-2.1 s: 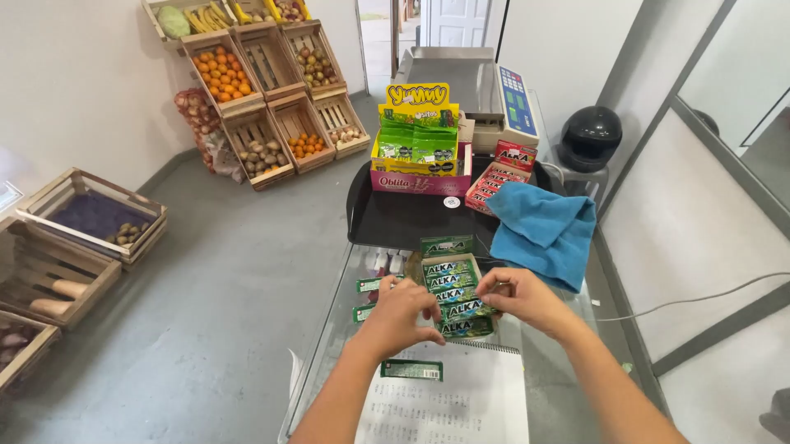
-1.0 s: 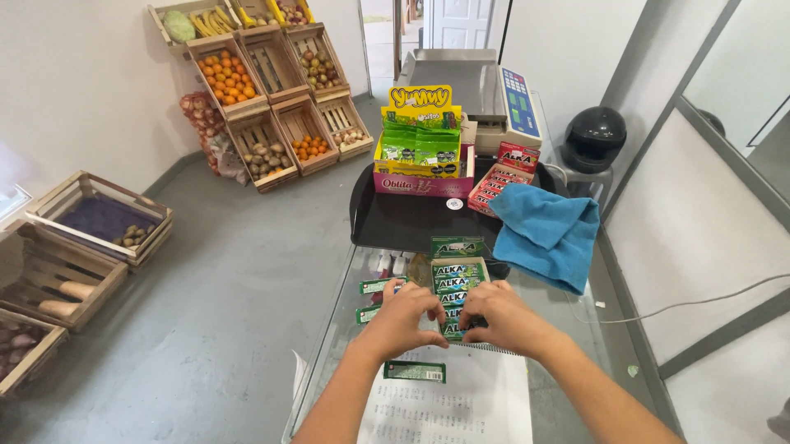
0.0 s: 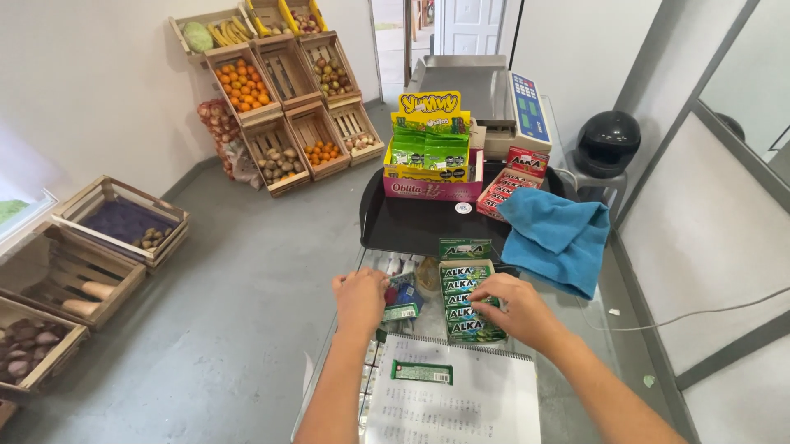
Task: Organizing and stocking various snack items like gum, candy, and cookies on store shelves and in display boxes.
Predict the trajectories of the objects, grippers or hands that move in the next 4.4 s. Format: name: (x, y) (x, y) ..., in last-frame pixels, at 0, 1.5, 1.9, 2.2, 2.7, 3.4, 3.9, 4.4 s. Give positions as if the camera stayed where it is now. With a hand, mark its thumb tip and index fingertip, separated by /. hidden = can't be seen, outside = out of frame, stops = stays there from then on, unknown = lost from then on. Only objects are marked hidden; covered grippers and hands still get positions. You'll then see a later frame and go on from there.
green Alka candy pack: (399, 313) (399, 313) (399, 313) (404, 316) (423, 299) (458, 280) (456, 291) (462, 293)
left hand: (386, 283)/(386, 283) (470, 329)/(463, 305) (455, 306)/(437, 273) (405, 328)/(404, 311) (420, 300)/(424, 282) (441, 284)/(436, 274) (450, 313)/(445, 282) (433, 294)/(448, 281)
right hand: (472, 306)/(468, 303) (476, 281)/(469, 274) (484, 283)/(466, 280) (485, 272)/(471, 270) (476, 275)/(468, 267) (477, 286)/(468, 280) (474, 297)/(468, 291) (447, 329)/(447, 325)

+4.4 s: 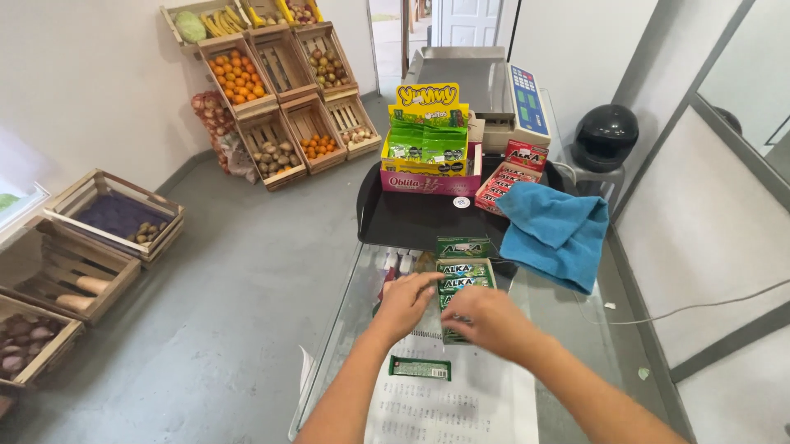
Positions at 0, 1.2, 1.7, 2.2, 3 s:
green Alka display box: (465, 290) (465, 290) (466, 294) (462, 293) (462, 341)
green Alka candy pack: (420, 368) (456, 298) (462, 308) stops
left hand: (430, 289)/(444, 275) (439, 300)/(445, 276) (435, 290)/(428, 286) (432, 294)/(425, 311) (473, 399)/(400, 333)
right hand: (444, 324)/(444, 320) (468, 306)/(468, 300) (489, 271)/(500, 276) (485, 290)/(499, 297) (459, 300)/(473, 319)

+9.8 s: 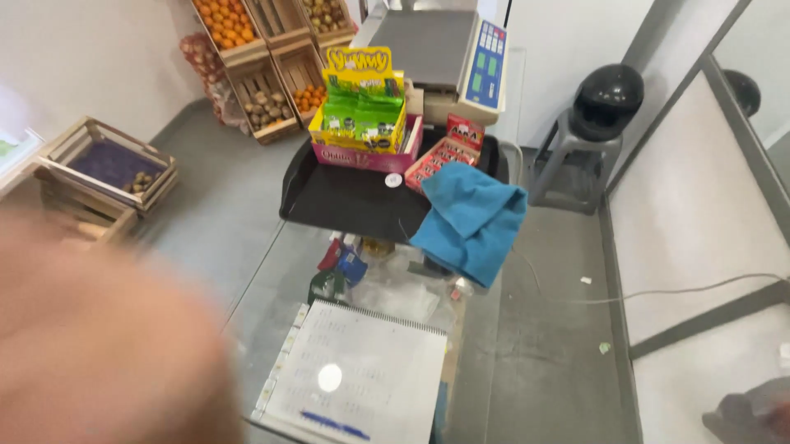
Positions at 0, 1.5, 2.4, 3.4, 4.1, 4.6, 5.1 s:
red Alka display box: (444, 155) (398, 225) (383, 296) (377, 293) (371, 290) (334, 289) (320, 284)
bunch of red Alka candy packs: (438, 164) (396, 234) hidden (370, 351) (364, 376) stops
left hand: (333, 4)/outside (395, 269)/(392, 263) (368, 281)/(367, 242) (352, 284)/(342, 261) (379, 282)/(385, 255) (357, 282)/(328, 244) (367, 289)/(340, 249)
right hand: (647, 313)/(660, 251) (448, 254)/(448, 238) (404, 298)/(388, 296) (369, 314)/(392, 272) (399, 297)/(400, 259) (425, 259)/(443, 211) (462, 224)/(477, 226)

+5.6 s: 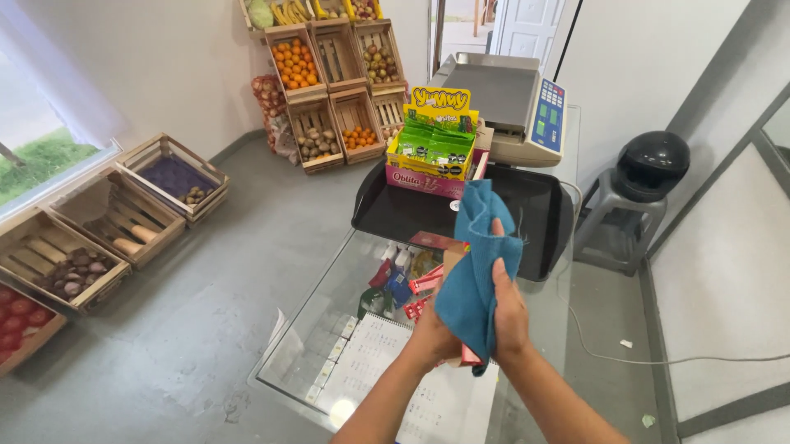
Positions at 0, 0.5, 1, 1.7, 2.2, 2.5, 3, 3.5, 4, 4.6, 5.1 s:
red Alka display box: (454, 281) (473, 299) (427, 280) (426, 279) (425, 292) (411, 279) (419, 280) (425, 270) (442, 286) (435, 297) (380, 265)
blue cloth: (479, 271) (490, 275) (483, 334) (494, 278) (431, 278) (432, 288) (439, 278) (493, 267) (468, 243) (516, 264) (504, 234)
left hand: (463, 296)/(456, 262) (492, 320)/(489, 282) (386, 269)/(437, 254) (411, 273)/(443, 265) (409, 275)/(447, 274) (408, 286)/(402, 255) (409, 283)/(416, 256) (390, 265)/(432, 260) (428, 290)/(446, 272) (411, 266)/(454, 267) (344, 259)/(379, 239)
right hand: (501, 260)/(497, 226) (488, 279)/(473, 263) (466, 299)/(467, 304) (496, 271)/(513, 250) (442, 300)/(421, 254) (436, 310)/(419, 273) (440, 295)/(430, 262) (489, 263)/(508, 244) (473, 254)/(467, 208) (523, 277)/(507, 245) (481, 277)/(484, 248)

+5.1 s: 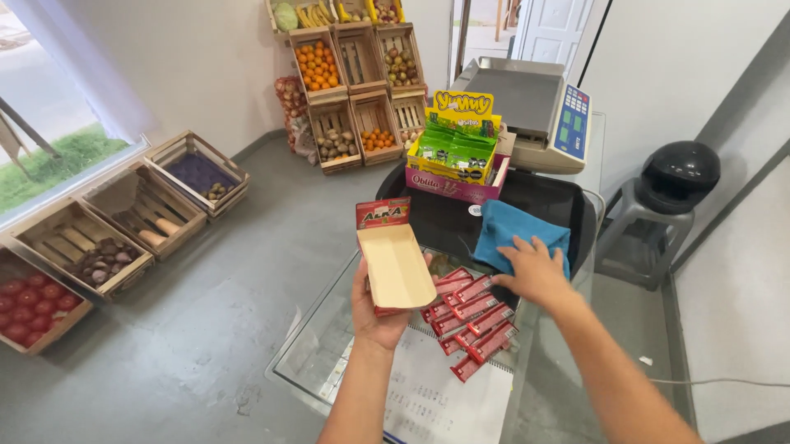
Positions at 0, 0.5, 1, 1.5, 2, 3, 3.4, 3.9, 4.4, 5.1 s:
red Alka display box: (395, 261) (386, 340) (391, 346) (395, 358) (398, 355) (395, 359) (395, 362) (392, 356) (389, 343) (387, 353)
red Alka candy pack: hidden (442, 282) (423, 284) (366, 338) stops
red Alka candy pack: hidden hidden hidden hidden (434, 288) (374, 351) (373, 353) (374, 345) stops
red Alka candy pack: hidden hidden hidden hidden hidden hidden hidden (476, 302) (460, 275) (389, 353)
left hand: (360, 254)/(395, 236) (366, 341)/(331, 306) (356, 322)/(326, 283) (361, 334)/(351, 290) (376, 339)/(350, 287) (366, 337)/(356, 289) (368, 332)/(363, 296) (380, 349)/(340, 287) (365, 343)/(327, 286) (378, 360)/(339, 289)
right hand: (495, 279)/(499, 251) (481, 295)/(450, 282) (428, 300)/(421, 249) (392, 334)/(386, 332) (444, 311)/(441, 289) (399, 346)/(400, 338) (392, 355)/(396, 349) (466, 311)/(462, 287) (447, 293)/(449, 263) (396, 359)/(397, 350)

